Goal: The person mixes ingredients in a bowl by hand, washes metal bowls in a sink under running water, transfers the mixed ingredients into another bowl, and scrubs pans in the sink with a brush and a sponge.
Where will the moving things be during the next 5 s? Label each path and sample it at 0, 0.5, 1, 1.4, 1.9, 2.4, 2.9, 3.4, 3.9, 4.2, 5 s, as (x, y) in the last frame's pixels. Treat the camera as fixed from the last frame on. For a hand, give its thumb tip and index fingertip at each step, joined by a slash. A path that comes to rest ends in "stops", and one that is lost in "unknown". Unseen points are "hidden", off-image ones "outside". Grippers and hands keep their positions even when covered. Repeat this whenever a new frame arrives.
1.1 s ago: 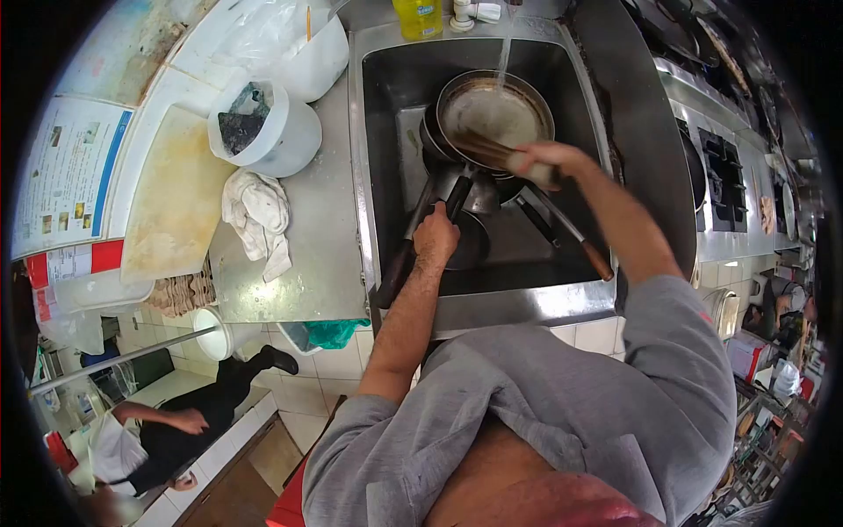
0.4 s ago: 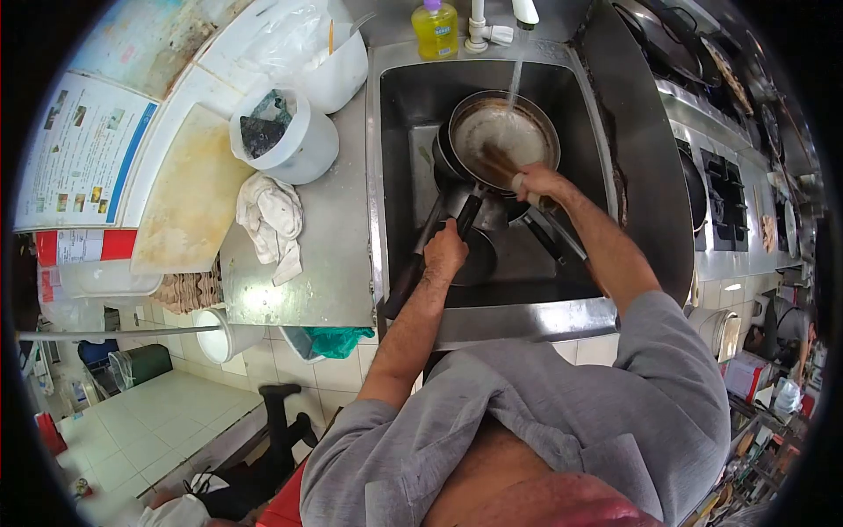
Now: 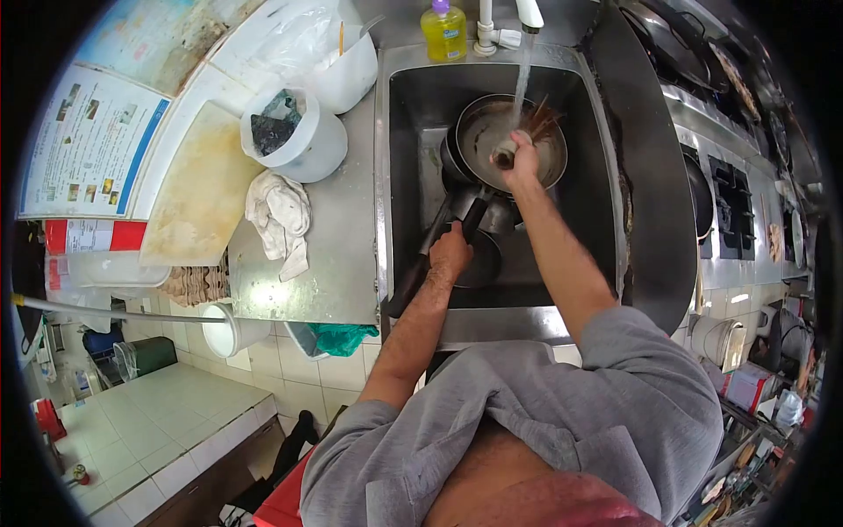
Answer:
steel frying pan with black handle: (511, 142) (505, 146) (485, 159) (483, 161) (513, 137) (528, 151) (513, 137) (519, 156) (519, 149) (508, 153) (533, 153)
bamboo wok brush: (523, 138) (494, 192) outside (344, 14) (360, 15) stops
dark green scouring sponge: (275, 123) (275, 123) (275, 123) (275, 123) (271, 115) (524, 109) (489, 173) (541, 149) (468, 164) (505, 123) (581, 143)
left hand: (467, 246)/(456, 231) (468, 250)/(457, 233) (482, 245)/(464, 232) (495, 241)/(480, 231) (504, 213)/(518, 206) (511, 239)/(501, 239) (500, 274)/(489, 260) (513, 282)/(504, 269) (504, 269)/(497, 257) (501, 278)/(493, 266) (510, 242)/(505, 234)
right hand: (511, 131)/(516, 132) (487, 205)/(491, 195) (321, 19)/outside (280, 67)/(298, 51) (262, 112)/(260, 80) (540, 104)/(539, 94) (493, 187)/(493, 162) (531, 149)/(550, 140) (471, 167)/(462, 149) (495, 144)/(485, 124) (572, 158)/(575, 133)

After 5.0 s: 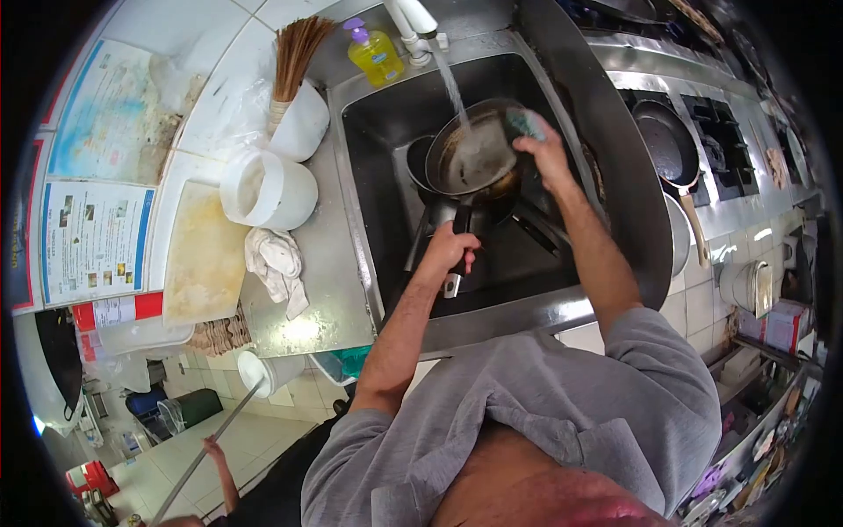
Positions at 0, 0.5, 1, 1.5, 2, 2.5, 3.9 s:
steel frying pan with black handle: (478, 150) (489, 134) (440, 139) (455, 150) (458, 140) (486, 111) (448, 145)
dark green scouring sponge: (524, 125) (512, 86) (522, 146) (233, 171) (247, 184) stops
left hand: (476, 243)/(471, 236) (469, 263)/(467, 248) (454, 240)/(445, 228) (447, 257)/(444, 235) (452, 233)/(447, 226) (451, 191)/(448, 173) (470, 272)/(458, 267)
right hand: (515, 144)/(515, 117) (510, 77)/(511, 76) (526, 135)/(514, 135) (239, 125)/(244, 123) (436, 80)/(446, 79) (521, 156)/(530, 139) (470, 116)/(469, 110)

